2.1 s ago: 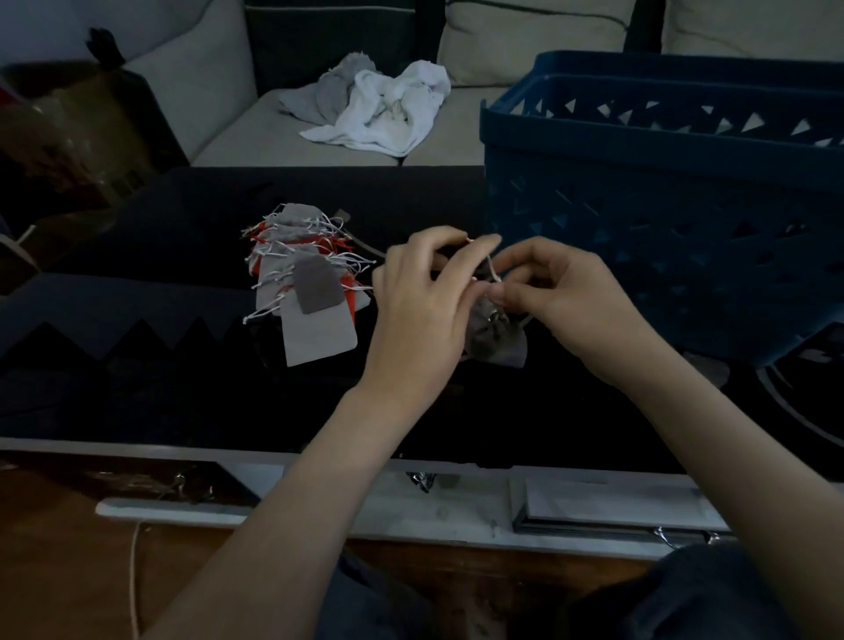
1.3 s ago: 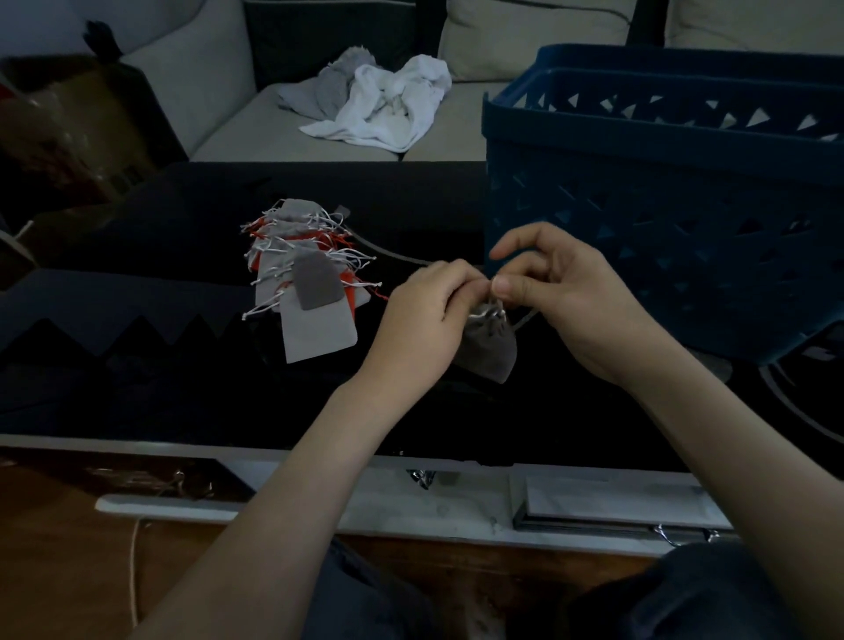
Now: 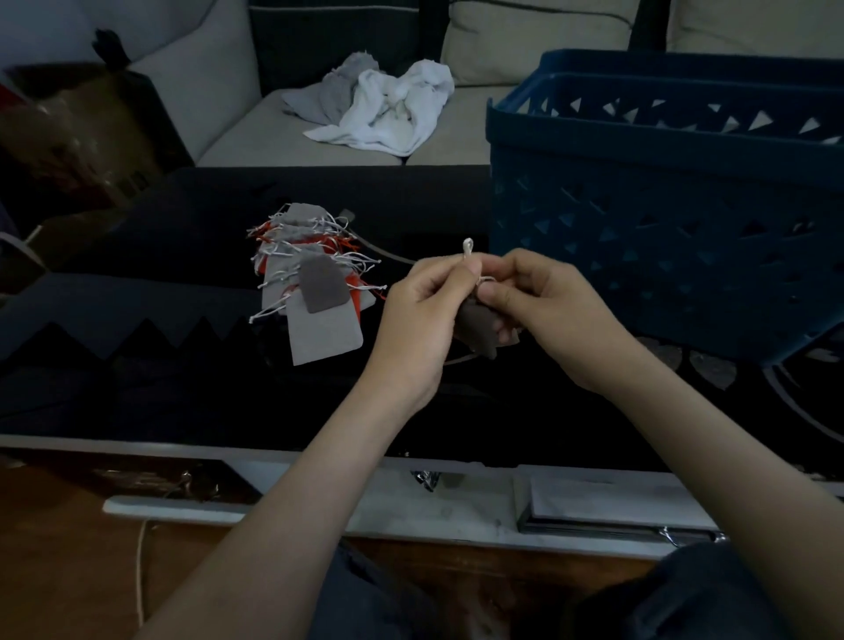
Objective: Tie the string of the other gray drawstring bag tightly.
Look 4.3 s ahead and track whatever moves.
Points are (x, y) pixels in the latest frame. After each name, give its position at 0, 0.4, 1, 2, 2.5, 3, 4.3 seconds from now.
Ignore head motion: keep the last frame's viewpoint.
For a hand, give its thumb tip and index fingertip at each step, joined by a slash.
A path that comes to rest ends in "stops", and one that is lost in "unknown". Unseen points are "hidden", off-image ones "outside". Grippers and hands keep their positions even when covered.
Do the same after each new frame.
small gray drawstring bag: (477, 325) (474, 323) (472, 333) (486, 339) (507, 334) (491, 337) (486, 347)
left hand: (471, 260)/(499, 263) (474, 269)/(487, 247) (470, 289)/(479, 263) (471, 282)/(465, 275) (483, 289)/(496, 280) (467, 279)/(482, 279) (475, 288)/(486, 287)
right hand: (477, 287)/(473, 288) (475, 292)/(483, 304) (497, 298)/(502, 314) (484, 280)/(477, 281) (487, 274)/(486, 275) (490, 276)/(473, 279) (474, 291)/(468, 304)

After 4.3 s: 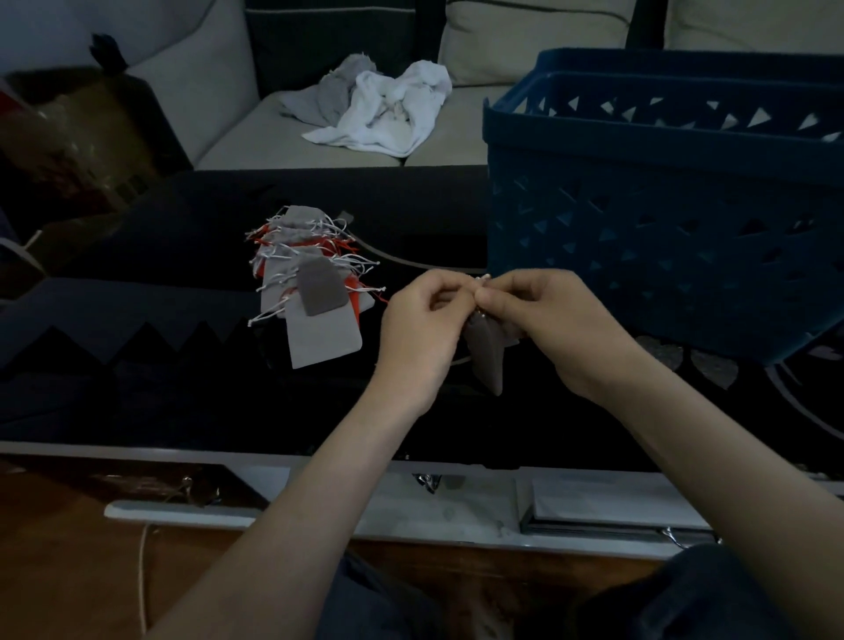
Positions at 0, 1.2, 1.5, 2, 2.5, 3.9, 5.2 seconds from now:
small gray drawstring bag: (485, 348) (504, 340) (507, 335) (501, 337) (501, 348) (507, 350) (531, 337)
left hand: (474, 289)/(485, 288) (480, 278)/(494, 273) (479, 273)/(493, 272) (482, 271)/(497, 266) (490, 284)/(505, 278) (480, 305)/(479, 307) (486, 287)/(476, 297)
right hand: (473, 293)/(467, 306) (497, 279)/(476, 295) (499, 255)/(473, 293) (487, 285)/(468, 301) (502, 290)/(481, 315) (488, 300)/(478, 303) (501, 282)/(484, 284)

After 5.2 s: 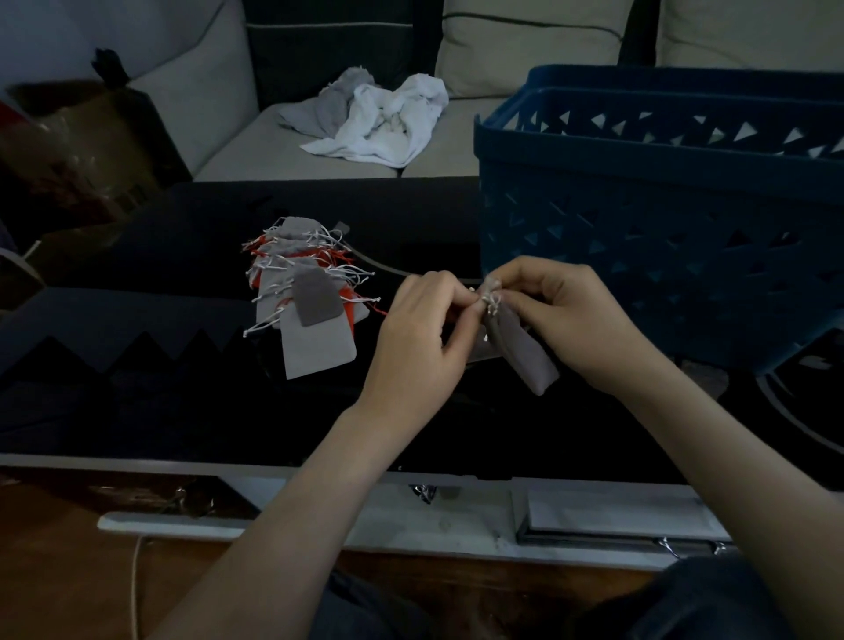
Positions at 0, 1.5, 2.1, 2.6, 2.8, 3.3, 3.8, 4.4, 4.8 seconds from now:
small gray drawstring bag: (521, 348) (504, 345) (513, 346) (518, 345) (519, 340) (514, 375) (514, 378) (517, 372) (512, 371)
left hand: (476, 299)/(467, 308) (470, 300)/(463, 312) (476, 297)/(462, 308) (481, 301)/(473, 311) (480, 301)/(472, 312) (489, 322)/(489, 326) (487, 321)/(488, 329) (493, 319)/(493, 329) (482, 320)/(480, 323)
right hand: (491, 294)/(475, 296) (483, 298)/(469, 297) (485, 295)/(471, 299) (488, 292)/(478, 299) (491, 289)/(476, 300) (490, 321)/(485, 329) (483, 322)/(485, 328) (493, 315)/(486, 331) (496, 308)/(495, 323)

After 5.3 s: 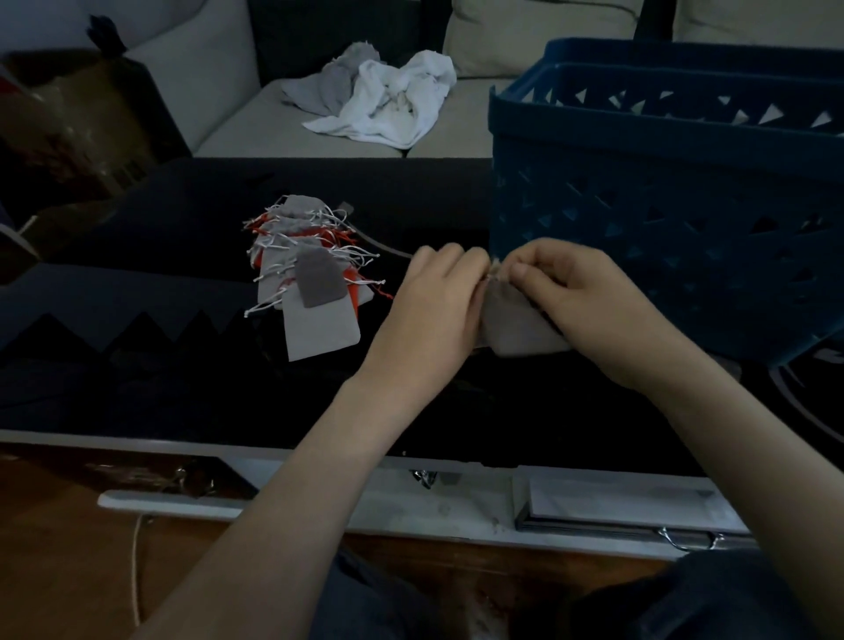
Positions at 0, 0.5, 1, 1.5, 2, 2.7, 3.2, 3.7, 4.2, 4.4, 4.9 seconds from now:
small gray drawstring bag: (517, 322) (519, 343) (524, 324) (503, 308) (542, 325) (502, 336) (512, 338) (517, 340) (513, 323) (496, 321) (493, 337)
left hand: (487, 280)/(479, 286) (493, 275)/(486, 286) (492, 274)/(489, 286) (486, 295)/(494, 286) (490, 277)/(489, 276) (486, 273)/(475, 272) (492, 272)/(482, 282) (492, 274)/(481, 289) (466, 269)/(471, 286) (465, 270)/(466, 284) (442, 297)/(436, 307)
right hand: (509, 266)/(493, 283) (509, 276)/(503, 272) (514, 270)/(496, 263) (509, 281)/(509, 272) (512, 273)/(507, 286) (510, 279)/(507, 282) (511, 280)/(509, 283) (511, 285)/(512, 288) (528, 276)/(531, 280) (505, 261)/(502, 265) (504, 308)/(490, 300)

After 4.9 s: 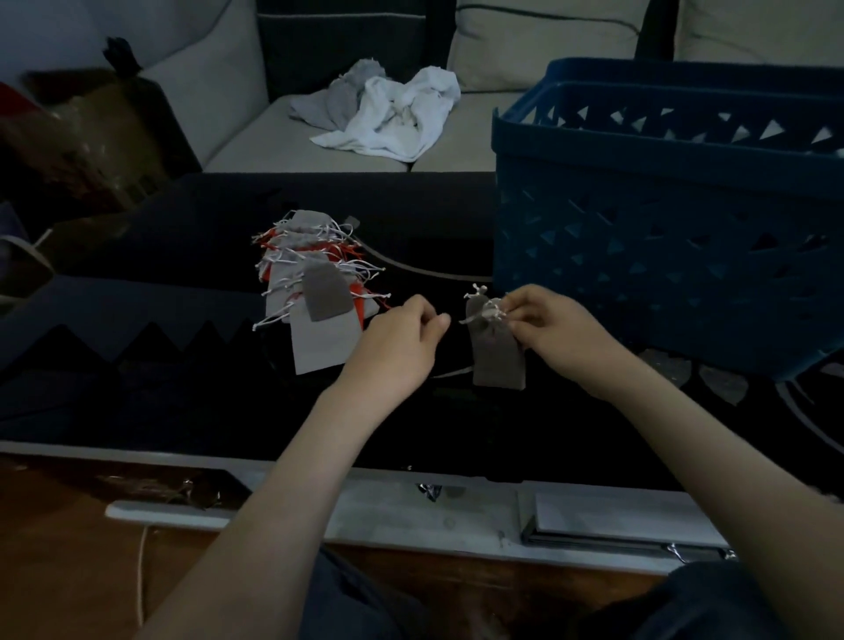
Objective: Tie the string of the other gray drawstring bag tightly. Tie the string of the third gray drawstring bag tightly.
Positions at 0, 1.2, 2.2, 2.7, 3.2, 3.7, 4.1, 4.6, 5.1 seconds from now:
small gray drawstring bag: (497, 351) (459, 315) (464, 303) (467, 295) stops
small dark gray drawstring bag: (327, 292) (320, 277) (453, 271) (500, 318) (497, 321) (491, 364) (498, 364) stops
left hand: (446, 311)/(440, 321) (345, 307)/(335, 291) (440, 288)/(434, 290) (474, 284)/(481, 336) (460, 274)/(491, 272) (464, 288)/(493, 306) (474, 330)/(496, 332) (491, 283)/(516, 316) (477, 290)/(495, 307)
right hand: (508, 322)/(494, 314) (450, 321)/(439, 297) (469, 253)/(439, 282) (505, 303)/(489, 272) (540, 259)/(505, 274) (514, 284)/(508, 292) (473, 318)/(480, 319) (474, 315)/(474, 282) (492, 297)/(490, 296)

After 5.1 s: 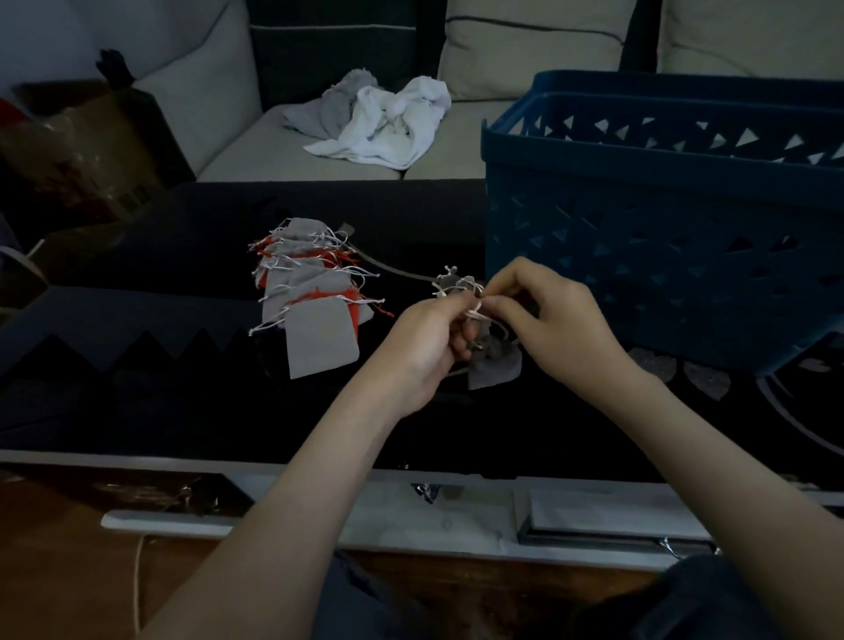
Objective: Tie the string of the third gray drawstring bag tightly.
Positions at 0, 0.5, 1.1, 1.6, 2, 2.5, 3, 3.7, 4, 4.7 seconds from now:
small dark gray drawstring bag: (494, 362) (472, 346) (487, 365) (484, 347) (486, 348) (493, 314) (477, 342) (481, 372) (477, 347) (481, 341)
left hand: (470, 293)/(487, 309) (463, 293)/(479, 300) (474, 308)/(476, 295) (483, 296)/(474, 304) (466, 290)/(462, 299) (436, 292)/(446, 299) (467, 293)/(470, 306) (480, 290)/(489, 289) (477, 278)/(485, 295) (493, 307)/(490, 311)
right hand: (484, 300)/(482, 299) (476, 320)/(490, 273) (480, 308)/(480, 292) (490, 305)/(467, 313) (488, 300)/(474, 310) (531, 289)/(534, 299) (485, 303)/(468, 298) (484, 311)/(478, 321) (483, 290)/(486, 302) (489, 287)/(489, 293)

